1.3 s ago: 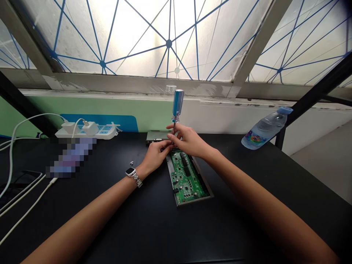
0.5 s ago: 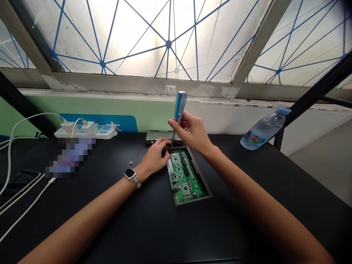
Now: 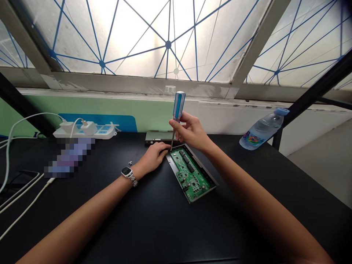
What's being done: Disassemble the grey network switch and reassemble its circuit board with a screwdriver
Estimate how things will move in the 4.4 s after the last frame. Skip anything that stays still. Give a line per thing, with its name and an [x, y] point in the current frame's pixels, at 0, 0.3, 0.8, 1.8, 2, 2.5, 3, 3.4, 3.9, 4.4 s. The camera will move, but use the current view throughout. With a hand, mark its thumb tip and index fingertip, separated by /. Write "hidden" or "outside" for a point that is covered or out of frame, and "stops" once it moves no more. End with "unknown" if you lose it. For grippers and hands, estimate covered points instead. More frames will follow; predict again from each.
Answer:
left hand: [168, 150]/[173, 149] [167, 150]/[173, 149] [167, 150]/[173, 149] [167, 150]/[174, 149] [167, 150]/[173, 149] [167, 150]/[173, 149] [167, 150]/[173, 149] [167, 150]/[173, 149] [169, 149]/[174, 147] [172, 144]/[176, 146]
right hand: [169, 122]/[173, 125] [171, 122]/[172, 125] [170, 119]/[181, 123] [172, 120]/[171, 120] [172, 120]/[181, 120] [171, 122]/[178, 122] [172, 121]/[169, 119] [166, 136]/[169, 138] [171, 136]/[165, 136] [169, 138]/[164, 136]

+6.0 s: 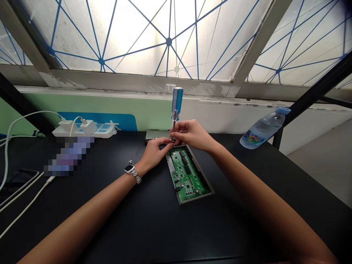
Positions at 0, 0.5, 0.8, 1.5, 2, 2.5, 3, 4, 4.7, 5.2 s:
blue-handled screwdriver: [175, 117] [175, 118] [174, 117] [175, 118] [174, 117] [176, 118] [206, 131] [206, 144] [202, 147] [214, 142]
small screw: hidden hidden hidden hidden hidden hidden [168, 157] [164, 161] [161, 160] [132, 160]
left hand: [173, 143]/[175, 143] [179, 143]/[177, 147] [174, 145]/[175, 144] [178, 144]/[177, 147] [173, 145]/[172, 146] [169, 145]/[168, 145] [156, 163]/[156, 161] [163, 164]/[164, 162] [157, 163]/[160, 164] [130, 158]/[130, 160]
right hand: [172, 135]/[173, 136] [169, 135]/[173, 136] [171, 135]/[173, 137] [168, 135]/[174, 137] [171, 137]/[169, 136] [171, 134]/[171, 138] [193, 133]/[194, 138] [189, 150]/[194, 149] [188, 149]/[190, 151] [200, 142]/[204, 143]

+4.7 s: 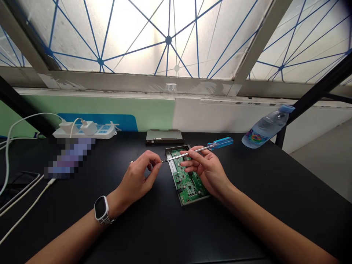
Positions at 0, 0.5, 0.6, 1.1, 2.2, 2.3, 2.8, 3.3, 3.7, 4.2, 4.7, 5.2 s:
blue-handled screwdriver: [203, 148] [216, 142] [213, 143] [210, 146] [218, 138] [215, 143] [202, 157] [194, 146] stops
green circuit board: [188, 177] [188, 177] [188, 177] [188, 177] [188, 177] [188, 177] [188, 177] [187, 176] [185, 176] [179, 176] [167, 169] [174, 158]
grey metal switch tray: [189, 177] [189, 177] [189, 177] [189, 177] [189, 177] [189, 177] [189, 177] [189, 177] [187, 177] [188, 179] [193, 185] [193, 185]
small screw: [162, 161] [132, 161] hidden hidden hidden hidden hidden hidden hidden hidden hidden hidden
left hand: [158, 164]/[161, 165] [131, 160]/[130, 161] [130, 162]/[130, 163] [131, 163]/[132, 162] [136, 164]/[136, 161] [137, 164]/[136, 158] [158, 165]/[160, 159] [168, 147]/[170, 150] [167, 147]/[169, 150] [167, 142]/[170, 150] [156, 135]/[167, 141] [174, 148]/[172, 142]
right hand: [189, 150]/[191, 151] [202, 142]/[205, 144] [199, 144]/[203, 146] [195, 149]/[197, 152] [210, 136]/[212, 146] [209, 139]/[214, 150] [201, 156]/[205, 161] [187, 162]/[198, 168] [184, 165]/[191, 174] [179, 164]/[186, 173] [168, 155]/[174, 165] [170, 168]/[175, 160]

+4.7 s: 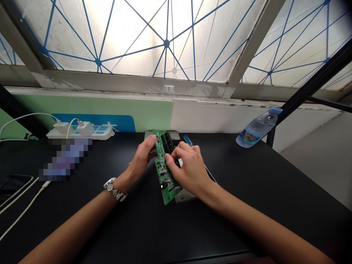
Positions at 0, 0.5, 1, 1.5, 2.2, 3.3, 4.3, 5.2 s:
green circuit board: [167, 168] [174, 157] [173, 157] [176, 165] [176, 169] [174, 165] [175, 163] [179, 168]
left hand: [155, 135]/[166, 141] [173, 147]/[171, 142] [155, 152]/[157, 141] [168, 157]/[166, 151] [159, 166]/[165, 149] [164, 159]/[158, 172] [159, 156]/[162, 143] [174, 172]/[170, 143]
right hand: [167, 155]/[173, 165] [170, 167]/[175, 159] [187, 162]/[182, 156] [182, 165]/[172, 157] [187, 164]/[177, 151] [180, 172]/[175, 166] [196, 161]/[182, 154] [184, 172]/[184, 163]

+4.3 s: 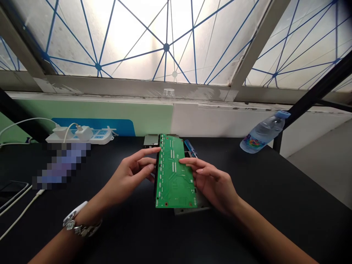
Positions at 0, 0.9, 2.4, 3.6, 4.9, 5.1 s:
green circuit board: [173, 173] [178, 180] [177, 173] [172, 174] [179, 172] [180, 174]
left hand: [157, 165]/[160, 149] [172, 182]/[168, 150] [160, 165]/[158, 176] unknown
right hand: [197, 171]/[182, 162] [183, 183]/[183, 171] [186, 172]/[187, 184] [175, 222]/[171, 182] [199, 179]/[190, 171] [203, 177]/[198, 174]

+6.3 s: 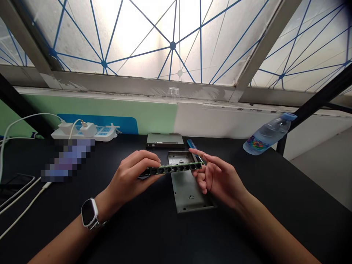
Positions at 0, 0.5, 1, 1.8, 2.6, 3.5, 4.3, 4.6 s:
green circuit board: [172, 169] [173, 166] [169, 171] [178, 184] [174, 174] [186, 154] [178, 174] [171, 178]
left hand: [161, 171]/[161, 169] [163, 173]/[161, 167] [158, 161]/[152, 153] [165, 168]/[170, 161] [170, 168]/[171, 161] [164, 159]/[168, 161] [167, 164]/[167, 154] [170, 168]/[171, 156]
right hand: [203, 156]/[189, 151] [197, 166]/[193, 162] [193, 167]/[187, 165] [194, 162]/[192, 169] [176, 199]/[174, 159] [197, 162]/[193, 173] [195, 202]/[187, 151] [185, 233]/[182, 162]

